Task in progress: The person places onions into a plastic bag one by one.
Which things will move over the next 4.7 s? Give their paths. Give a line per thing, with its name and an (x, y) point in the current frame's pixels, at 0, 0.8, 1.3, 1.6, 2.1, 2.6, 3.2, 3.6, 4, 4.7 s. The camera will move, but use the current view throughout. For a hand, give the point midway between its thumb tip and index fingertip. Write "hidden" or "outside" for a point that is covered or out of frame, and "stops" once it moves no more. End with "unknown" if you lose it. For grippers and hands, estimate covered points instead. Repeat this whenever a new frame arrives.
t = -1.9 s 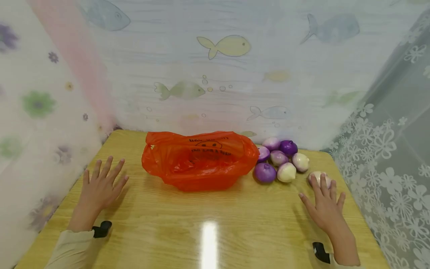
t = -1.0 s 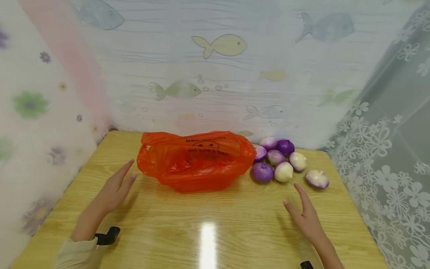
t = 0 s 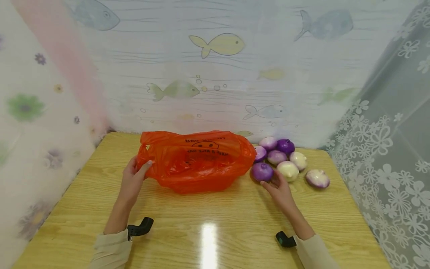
red plastic bag: (197, 161) (203, 160) (205, 161) (204, 161) (203, 160) (205, 161) stops
round purple onion: (262, 172) (262, 172) (262, 173) (263, 175) (263, 176) (272, 172) (267, 166) (245, 159) (225, 154) (206, 154)
left hand: (148, 156) (155, 160) (156, 161) (155, 161) (154, 161) (155, 161) (156, 163) (156, 163) stops
right hand: (266, 174) (260, 171) (259, 172) (260, 172) (261, 174) (270, 173) (265, 167) (243, 160) (223, 155) (203, 153)

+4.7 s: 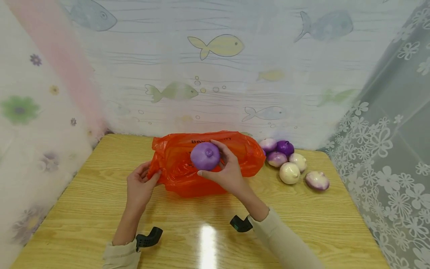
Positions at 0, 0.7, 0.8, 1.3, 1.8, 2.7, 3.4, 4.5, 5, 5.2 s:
round purple onion: (205, 156) (193, 152) (191, 152) (187, 153) (184, 156) (174, 168) stops
flat purple and white onion: (317, 181) (317, 181) (317, 181) (317, 181) (317, 181) (317, 181) (317, 181) (317, 181) (330, 179) (335, 180)
right hand: (202, 156) (190, 152) (188, 153) (184, 153) (182, 155) (183, 154) (240, 146) (307, 160) (323, 168) (327, 172)

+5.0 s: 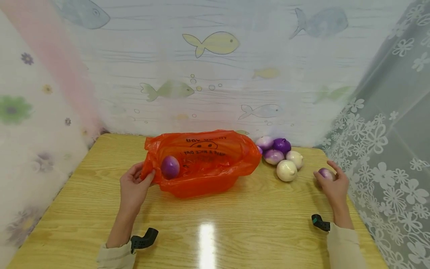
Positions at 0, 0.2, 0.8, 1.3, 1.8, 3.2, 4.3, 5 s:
flat purple and white onion: (325, 176) (330, 177) (326, 179) (327, 180) (326, 181) (273, 180) (243, 166) (205, 150)
right hand: (319, 166) (323, 169) (324, 176) (324, 177) (323, 177) (269, 180) (241, 166) (203, 150)

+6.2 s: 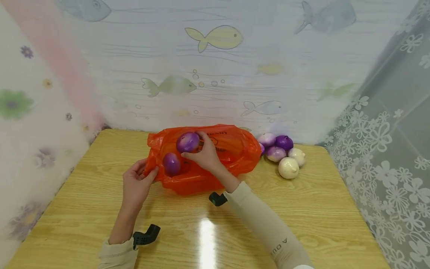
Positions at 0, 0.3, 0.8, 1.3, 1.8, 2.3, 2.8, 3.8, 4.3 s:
flat purple and white onion: (188, 142) (185, 142) (183, 141) (192, 154) stops
right hand: (186, 142) (183, 143) (183, 141) (184, 142) (189, 150) (244, 164) (291, 171) (288, 168) (286, 167)

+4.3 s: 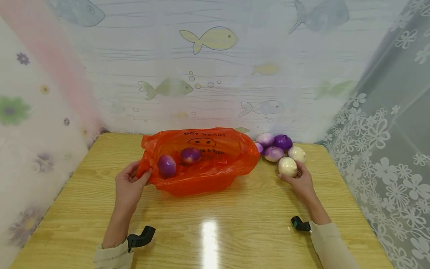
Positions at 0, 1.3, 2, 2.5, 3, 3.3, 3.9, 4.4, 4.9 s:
round white onion: (288, 167) (282, 172) (268, 177) (256, 173) (246, 170) (240, 165) (210, 154) (191, 153) (182, 152)
right hand: (285, 167) (280, 172) (266, 178) (254, 175) (245, 171) (238, 167) (209, 154) (191, 152) (182, 151)

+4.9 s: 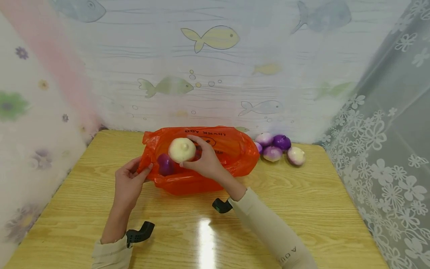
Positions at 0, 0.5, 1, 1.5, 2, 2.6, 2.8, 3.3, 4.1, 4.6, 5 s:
round white onion: (182, 150) (182, 145) (175, 146) (171, 148) stops
right hand: (182, 150) (180, 145) (178, 144) (178, 145) (179, 147) (192, 146) (207, 142) (253, 135) (289, 145) (303, 151) (305, 155)

